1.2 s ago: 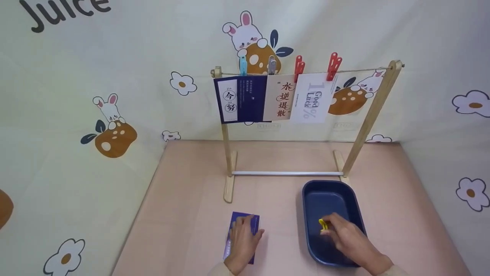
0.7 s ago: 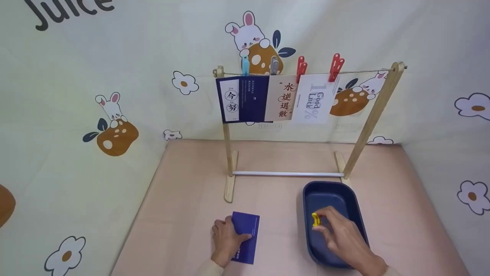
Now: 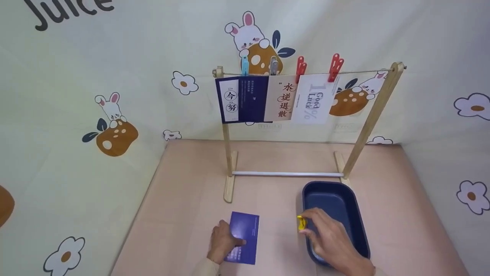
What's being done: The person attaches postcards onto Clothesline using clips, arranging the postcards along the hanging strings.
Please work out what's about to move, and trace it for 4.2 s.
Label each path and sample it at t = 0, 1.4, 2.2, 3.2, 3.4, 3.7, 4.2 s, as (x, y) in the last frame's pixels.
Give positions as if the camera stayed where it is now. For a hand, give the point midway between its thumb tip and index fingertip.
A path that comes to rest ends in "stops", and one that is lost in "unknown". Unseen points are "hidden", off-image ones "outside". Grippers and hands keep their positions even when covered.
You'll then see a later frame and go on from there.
dark blue postcard: (242, 238) (279, 200) (302, 164) (337, 115) (343, 109) (348, 103) (349, 99)
yellow clothespin: (301, 222) (330, 185) (341, 149) (369, 82) (371, 72) (378, 63) (373, 67)
left hand: (235, 237) (269, 206) (293, 171) (327, 123) (330, 120) (334, 114) (337, 108)
right hand: (296, 224) (324, 188) (339, 148) (369, 76) (374, 64) (382, 55) (376, 58)

